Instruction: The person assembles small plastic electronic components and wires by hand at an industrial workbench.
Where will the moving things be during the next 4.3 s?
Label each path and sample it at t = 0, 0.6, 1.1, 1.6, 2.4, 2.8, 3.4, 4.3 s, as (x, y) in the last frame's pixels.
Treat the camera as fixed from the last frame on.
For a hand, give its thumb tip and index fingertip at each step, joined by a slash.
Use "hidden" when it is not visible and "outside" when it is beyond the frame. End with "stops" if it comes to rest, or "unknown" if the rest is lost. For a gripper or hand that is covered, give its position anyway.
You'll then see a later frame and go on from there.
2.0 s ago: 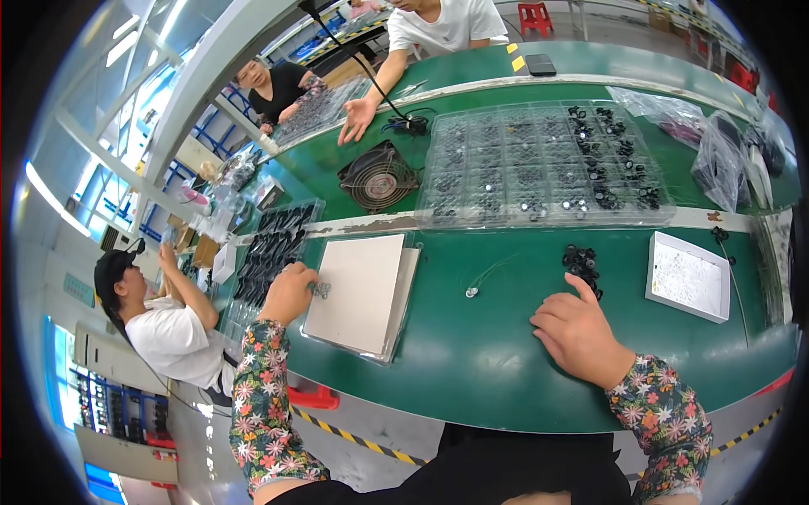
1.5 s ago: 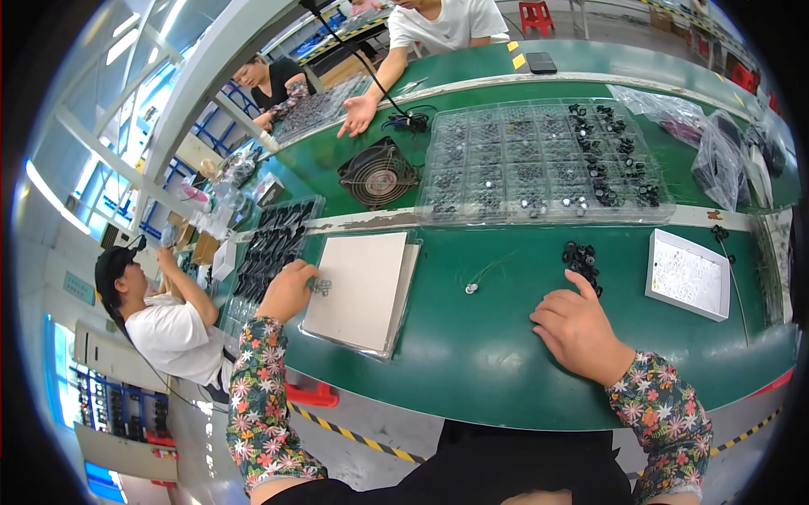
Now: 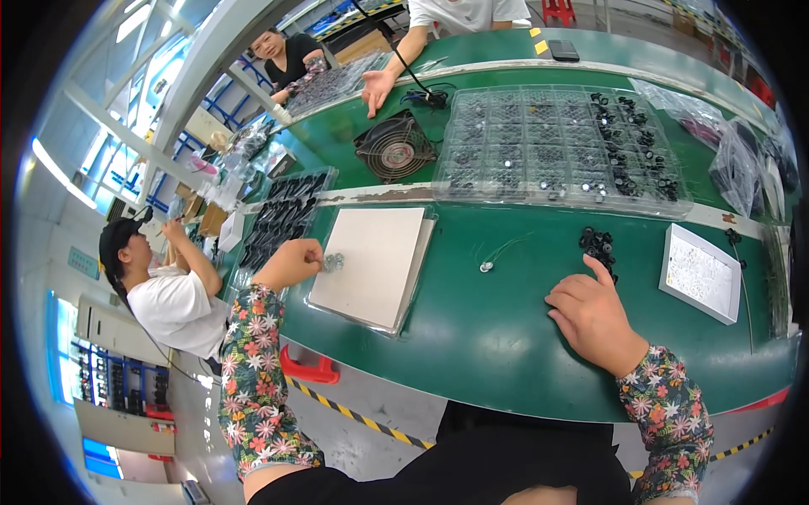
bunch of small silver discs with thin wires: (332, 263) (372, 256) (513, 285) stops
clear dimpled tray with beige sheet: (369, 266) (369, 266) (369, 266) (369, 266) (369, 257) (364, 255) (288, 252) (452, 212)
left hand: (322, 266)/(321, 263) (356, 267)/(356, 264) (488, 298)/(493, 292) (454, 286)/(466, 273) (418, 280)/(405, 263) (398, 275)/(394, 258) (288, 288)/(276, 273) (343, 266)/(345, 236)

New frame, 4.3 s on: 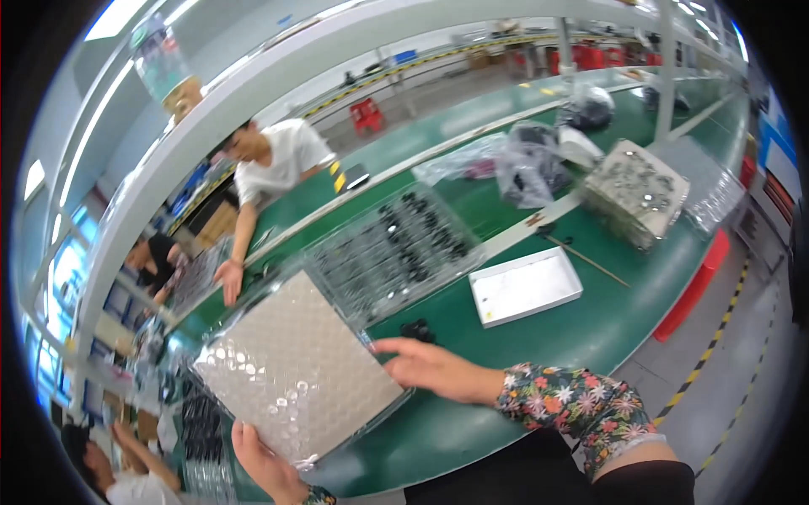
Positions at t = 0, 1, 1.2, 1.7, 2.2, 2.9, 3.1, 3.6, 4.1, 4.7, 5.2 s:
clear dimpled tray with beige sheet: (298, 369) (348, 314) (363, 308) (373, 261) (461, 180) outside outside outside outside outside outside
left hand: (254, 428)/(248, 408) (317, 385)/(320, 371) (344, 386)/(330, 357) (375, 351)/(357, 326) (408, 364)/(394, 328) (460, 380)/(453, 357) (461, 383)/(453, 361) stops
right hand: (402, 372)/(383, 348) (429, 371)/(410, 340) (444, 365)/(431, 329) (497, 326)/(483, 281) (564, 276)/(558, 220) outside outside outside outside outside outside

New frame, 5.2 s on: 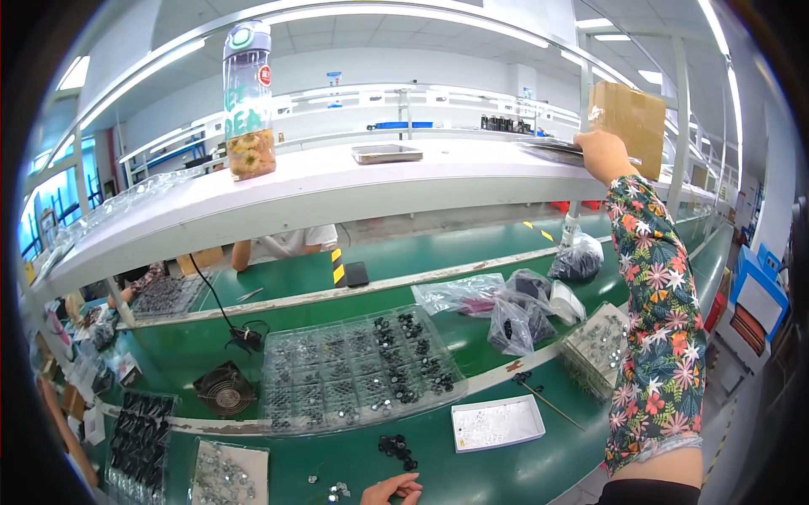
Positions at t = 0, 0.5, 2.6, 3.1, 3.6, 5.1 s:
left hand: (422, 492)/(419, 475) (423, 492)/(421, 476) (437, 498)/(437, 490) outside (323, 481)/(320, 476) outside/(400, 497)

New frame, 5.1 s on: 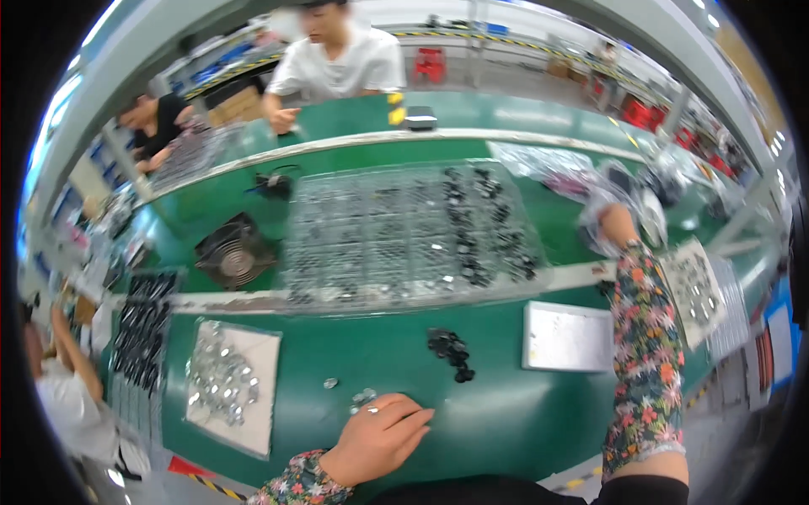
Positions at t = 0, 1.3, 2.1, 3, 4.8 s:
clear plastic bag of black parts: (607, 212) (593, 210) (586, 212) (591, 208) (592, 215)
right hand: (601, 215)/(602, 218) (589, 212)/(586, 219) (589, 224)/(588, 226) (575, 227)/(592, 225) (586, 221)/(587, 220)

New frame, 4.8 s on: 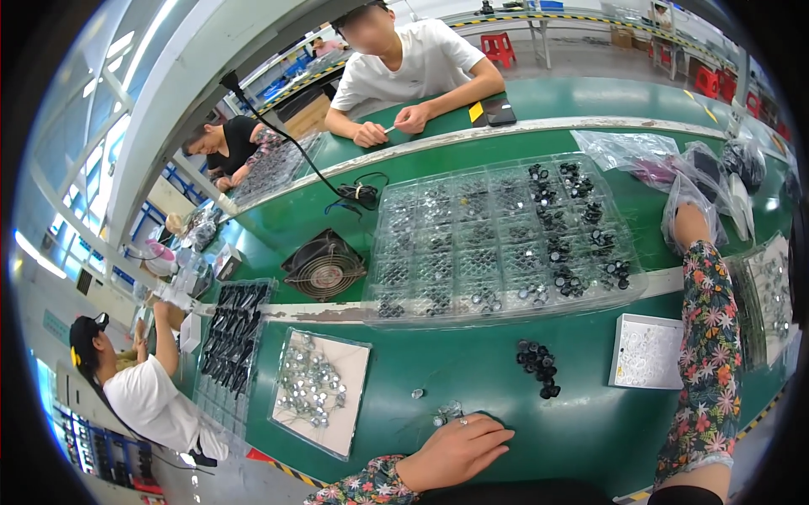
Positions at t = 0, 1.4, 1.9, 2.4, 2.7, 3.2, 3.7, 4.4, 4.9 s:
handful of black plastic parts: hidden hidden hidden (684, 217) (699, 230) (679, 279) (525, 356) (509, 348) (520, 363)
left hand: (509, 451)/(517, 434) (515, 450)/(521, 434) (513, 451)/(520, 434) (514, 448)/(520, 432) (511, 446)/(517, 434) (487, 407)/(490, 395) (497, 418)/(502, 400) (496, 376)/(498, 357) (510, 361)/(514, 327)
right hand: (686, 215)/(687, 213) (689, 210)/(692, 207) (691, 213)/(693, 209) (685, 227)/(692, 223) (693, 226)/(695, 221) (665, 275)/(662, 260) (527, 364)/(526, 352) (529, 364)/(520, 351) (523, 372)/(516, 363)

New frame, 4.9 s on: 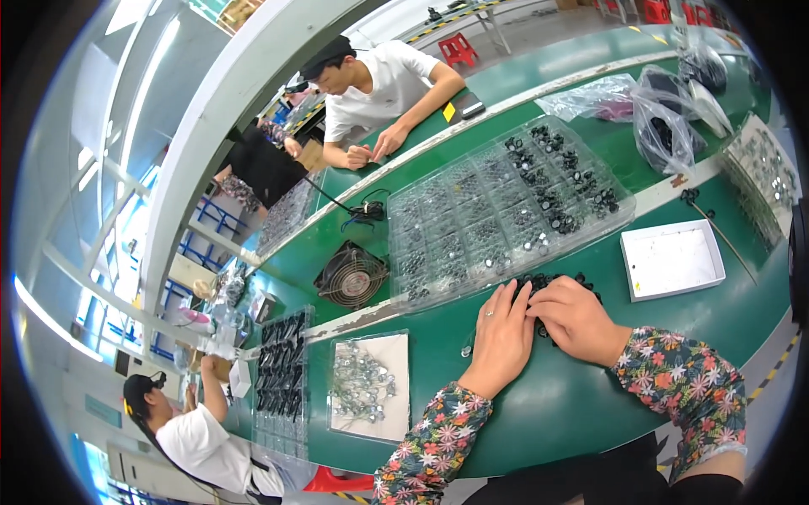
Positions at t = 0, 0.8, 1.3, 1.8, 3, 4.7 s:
left hand: (537, 317)/(532, 284) (553, 328)/(539, 292) (543, 315)/(531, 284) (542, 313)/(530, 282) (547, 320)/(536, 286) (548, 323)/(539, 291)
right hand: (550, 320)/(539, 312) (544, 295)/(541, 284) stops

